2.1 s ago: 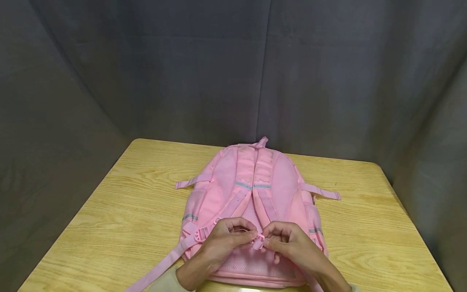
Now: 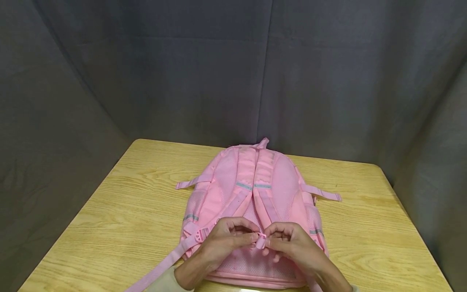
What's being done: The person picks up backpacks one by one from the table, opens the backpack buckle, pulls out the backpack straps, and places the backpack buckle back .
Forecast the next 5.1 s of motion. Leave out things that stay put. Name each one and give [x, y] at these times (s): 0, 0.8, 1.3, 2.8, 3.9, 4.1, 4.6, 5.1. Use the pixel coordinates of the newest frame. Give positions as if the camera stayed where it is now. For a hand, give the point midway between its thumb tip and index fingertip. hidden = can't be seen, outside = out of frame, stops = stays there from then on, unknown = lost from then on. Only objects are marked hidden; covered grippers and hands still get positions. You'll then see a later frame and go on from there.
pink backpack chest strap: [261, 243] [261, 240] [260, 241] [261, 242] [264, 233] [264, 233] [262, 240] [261, 239]

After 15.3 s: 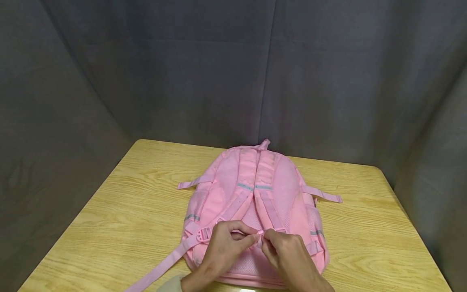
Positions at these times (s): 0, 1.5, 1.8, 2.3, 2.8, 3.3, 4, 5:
pink plastic buckle: [259, 234] [259, 235] [259, 236] [255, 236] [255, 235] [255, 234] [255, 235] [239, 221]
pink backpack chest strap: [260, 242] [266, 248] [267, 249] [266, 237] [265, 237] [266, 233] [268, 234] [271, 230]
left hand: [258, 231] [256, 230] [257, 230] [253, 228] [253, 227] [252, 225] [252, 226] [239, 217]
right hand: [266, 239] [261, 226] [260, 229] [263, 228] [265, 228] [267, 228] [266, 226] [271, 224]

